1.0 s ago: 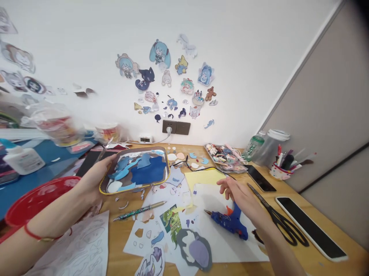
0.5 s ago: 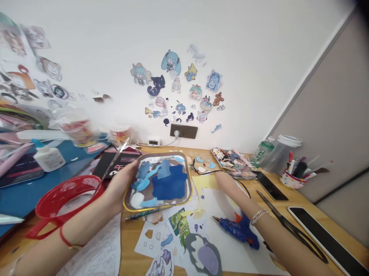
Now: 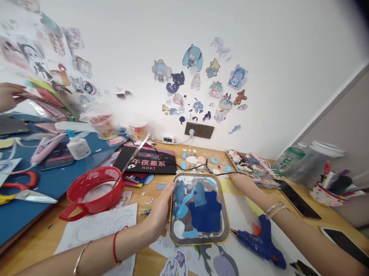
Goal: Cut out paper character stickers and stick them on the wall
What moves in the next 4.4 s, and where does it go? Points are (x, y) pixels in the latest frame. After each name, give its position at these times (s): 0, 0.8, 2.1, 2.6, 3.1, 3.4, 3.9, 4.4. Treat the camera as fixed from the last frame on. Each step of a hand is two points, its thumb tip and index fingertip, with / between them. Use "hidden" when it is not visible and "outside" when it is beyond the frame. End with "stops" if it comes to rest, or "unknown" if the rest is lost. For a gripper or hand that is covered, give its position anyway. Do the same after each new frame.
yellow-rimmed metal tray: (198, 209) (196, 211) (196, 214) (195, 215) (197, 215) stops
large dark blue paper cutout: (205, 214) (203, 217) (203, 217) (203, 217) (204, 199) (200, 198) (202, 207) (202, 210)
yellow tweezers: hidden hidden (227, 191) (220, 198) (225, 187) (219, 209) (228, 217) (209, 202)
left hand: (176, 182)/(182, 178) (175, 188)/(182, 182) (173, 189)/(178, 185) stops
right hand: (230, 182)/(230, 178) (234, 172)/(229, 167) (226, 191)/(221, 190) (223, 194)/(220, 198) (232, 187)/(229, 188) (239, 221)/(225, 213) (235, 216)/(232, 221) (215, 201)/(214, 203)

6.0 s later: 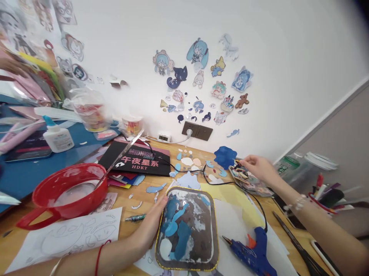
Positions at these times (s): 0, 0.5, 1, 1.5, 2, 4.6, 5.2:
yellow-rimmed metal tray: (187, 228) (187, 219) (187, 220) (187, 220) (188, 224) (187, 225) (188, 217)
large dark blue paper cutout: (225, 157) (215, 159) (213, 160) stops
yellow tweezers: (238, 159) hidden hidden hidden hidden (223, 183) (219, 169)
right hand: (239, 161)/(243, 166) (219, 166)/(221, 162) (220, 167)/(222, 164) (216, 167)/(218, 166) (216, 168)/(218, 167) (220, 182)/(220, 185) (210, 161)/(212, 159)

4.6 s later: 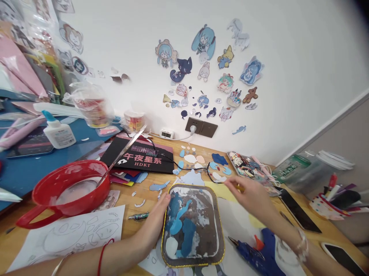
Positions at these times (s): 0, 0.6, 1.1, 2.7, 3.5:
yellow-rimmed metal tray: (192, 225) (192, 216) (192, 219) hidden (191, 215)
yellow tweezers: (229, 182) (225, 168) (222, 158) hidden hidden
right hand: (227, 182)/(226, 184) (214, 159)/(217, 157) (215, 158)/(215, 158) (216, 158)/(218, 156) (216, 158)/(218, 156)

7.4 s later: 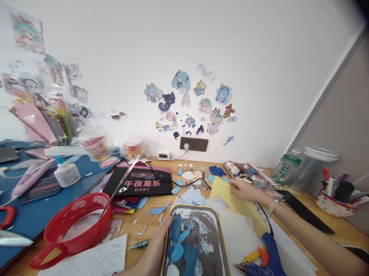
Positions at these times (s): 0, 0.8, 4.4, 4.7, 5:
right hand: (228, 189)/(231, 190) (146, 164)/(147, 162) unknown

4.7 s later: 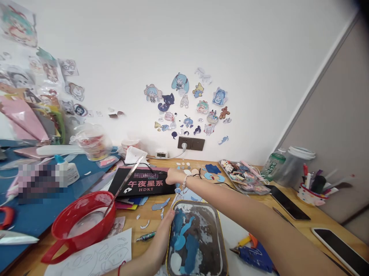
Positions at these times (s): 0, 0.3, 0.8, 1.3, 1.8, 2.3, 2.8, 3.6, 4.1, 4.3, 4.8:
yellow tweezers: (244, 241) (244, 241) (244, 241) (244, 241) (246, 240) (239, 233) (236, 218) (199, 225) (198, 225) (198, 224) (204, 218)
light blue wavy paper cutout: (182, 237) (182, 237) (182, 237) (182, 237) (182, 237) (182, 237) (182, 237) (182, 237) (181, 235) (181, 234) (191, 221)
right hand: (160, 177)/(160, 175) (161, 178)/(164, 178) (198, 187)/(197, 185) (252, 217)/(250, 223) (260, 237)/(255, 236) (254, 226)/(254, 230) (243, 219)/(236, 217) (214, 225)/(196, 221) (211, 225)/(196, 221) (209, 226)/(196, 221) (216, 222)/(203, 218)

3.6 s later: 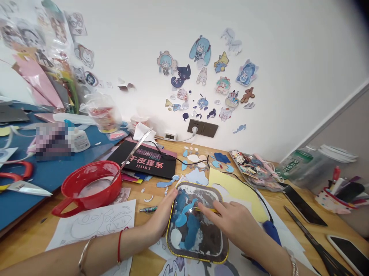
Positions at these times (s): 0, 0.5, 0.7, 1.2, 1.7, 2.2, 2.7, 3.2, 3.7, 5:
yellow-rimmed metal tray: (197, 222) (197, 222) (197, 223) (197, 222) (197, 222) (198, 210) (199, 214) (198, 218) (197, 222) (197, 213)
yellow tweezers: (204, 210) (203, 209) (204, 209) (211, 204) (213, 154) hidden hidden hidden (192, 203) (220, 149)
light blue wavy paper cutout: (184, 215) (184, 215) (184, 214) (195, 204) (203, 152) (201, 149) (202, 151) hidden hidden hidden
dark teal paper cutout: (181, 201) (181, 201) (181, 201) (181, 201) (181, 201) (181, 201) (181, 201) (181, 201) (181, 201) (212, 149)
right hand: (219, 212)/(201, 205) (216, 212)/(201, 205) (214, 213)/(201, 205) (223, 210)/(208, 204) (220, 157)/(213, 153) (209, 154)/(211, 150) (209, 155)/(211, 152) (207, 165)/(203, 163) (201, 206)/(193, 201) (220, 152)/(220, 152)

